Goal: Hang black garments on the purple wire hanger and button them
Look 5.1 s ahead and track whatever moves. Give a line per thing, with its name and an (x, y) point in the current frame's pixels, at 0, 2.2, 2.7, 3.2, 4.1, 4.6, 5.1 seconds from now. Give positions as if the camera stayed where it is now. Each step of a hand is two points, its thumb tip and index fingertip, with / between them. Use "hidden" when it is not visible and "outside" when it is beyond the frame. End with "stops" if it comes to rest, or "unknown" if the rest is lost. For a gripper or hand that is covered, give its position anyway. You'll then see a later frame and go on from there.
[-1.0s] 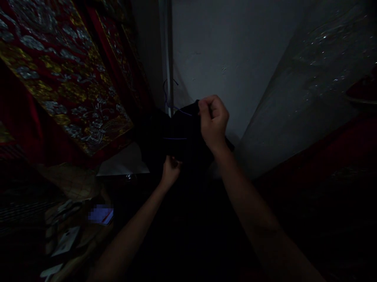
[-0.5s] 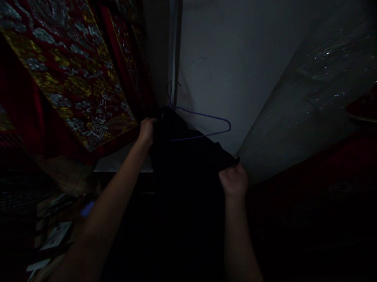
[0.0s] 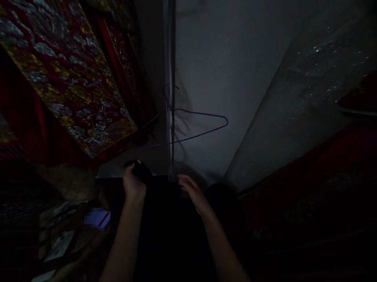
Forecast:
black dress: (171, 231) (179, 185) (174, 188) (174, 185) (149, 212) (173, 180) (174, 193)
purple wire hanger: (175, 125) (170, 117) (168, 118) (169, 114) (142, 150) (187, 115) (179, 117)
left hand: (138, 161)/(138, 161) (139, 124)/(139, 119) (144, 118)/(147, 117) (142, 121)/(137, 119) (152, 123)/(160, 127) (152, 155)/(159, 154) (153, 177)/(147, 171)

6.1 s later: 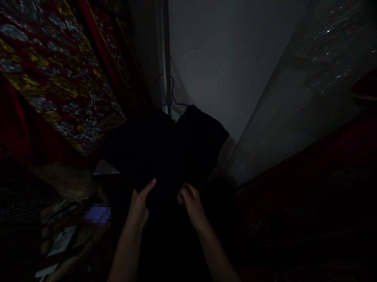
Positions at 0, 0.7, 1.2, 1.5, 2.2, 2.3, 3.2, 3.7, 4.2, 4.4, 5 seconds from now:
black dress: (166, 188) (174, 184) (175, 190) (175, 190) (168, 187) (163, 191) (166, 194) (173, 227) (182, 215) (179, 212) (176, 200)
purple wire hanger: (173, 110) (173, 110) (173, 110) (173, 110) (173, 110) (173, 110) (173, 110) (173, 110) (173, 110) (173, 110) (177, 118)
left hand: (154, 178)/(148, 174) (175, 195)/(175, 198) (173, 163)/(174, 155) (175, 129)/(177, 130) (134, 109)/(139, 118) (104, 119)/(110, 124) unknown
right hand: (180, 190)/(180, 195) (179, 179)/(178, 185) (183, 129)/(181, 135) (182, 129)/(182, 138) (176, 155)/(177, 160) (174, 171)/(175, 176) (177, 182)/(177, 186) (172, 186)/(171, 175) (192, 150)/(190, 151) (179, 130)/(178, 132) (201, 132)/(211, 141)

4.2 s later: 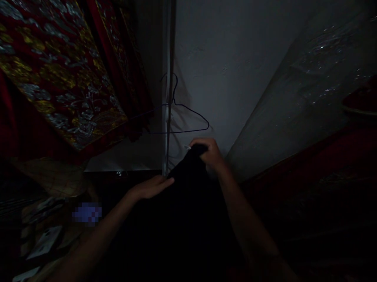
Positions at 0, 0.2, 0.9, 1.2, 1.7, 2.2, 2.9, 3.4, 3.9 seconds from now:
black dress: (180, 215) (176, 212) (173, 201) (171, 202) (172, 193) (174, 193) (173, 187) (141, 216) (155, 204)
purple wire hanger: (173, 117) (173, 117) (182, 117) (179, 121) (173, 116) (174, 114) (173, 107) (149, 143) (139, 145)
left hand: (173, 178)/(172, 181) (162, 169)/(161, 173) (136, 133)/(134, 134) (142, 123)/(147, 120) (135, 119)/(138, 118) (135, 115)/(138, 112) (131, 108)/(133, 108) (156, 143)/(161, 143) (126, 127)/(128, 125)
right hand: (192, 150)/(190, 151) (179, 130)/(177, 132) (202, 134)/(210, 143) (202, 148)/(202, 134) (215, 124)/(214, 131) unknown

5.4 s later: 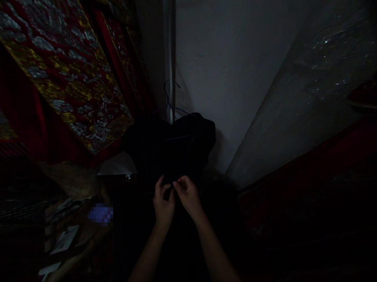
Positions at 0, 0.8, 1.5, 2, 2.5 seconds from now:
black dress: (172, 180) (172, 181) (173, 185) (172, 184) (169, 187)
left hand: (172, 188)/(162, 177) (172, 189)/(171, 183) (174, 188)/(175, 189) (167, 132)/(169, 124) (167, 128)/(169, 130)
right hand: (175, 181)/(177, 182) (175, 184)/(175, 187) (173, 128)/(174, 133) (176, 124)/(176, 130) (172, 129)/(176, 134)

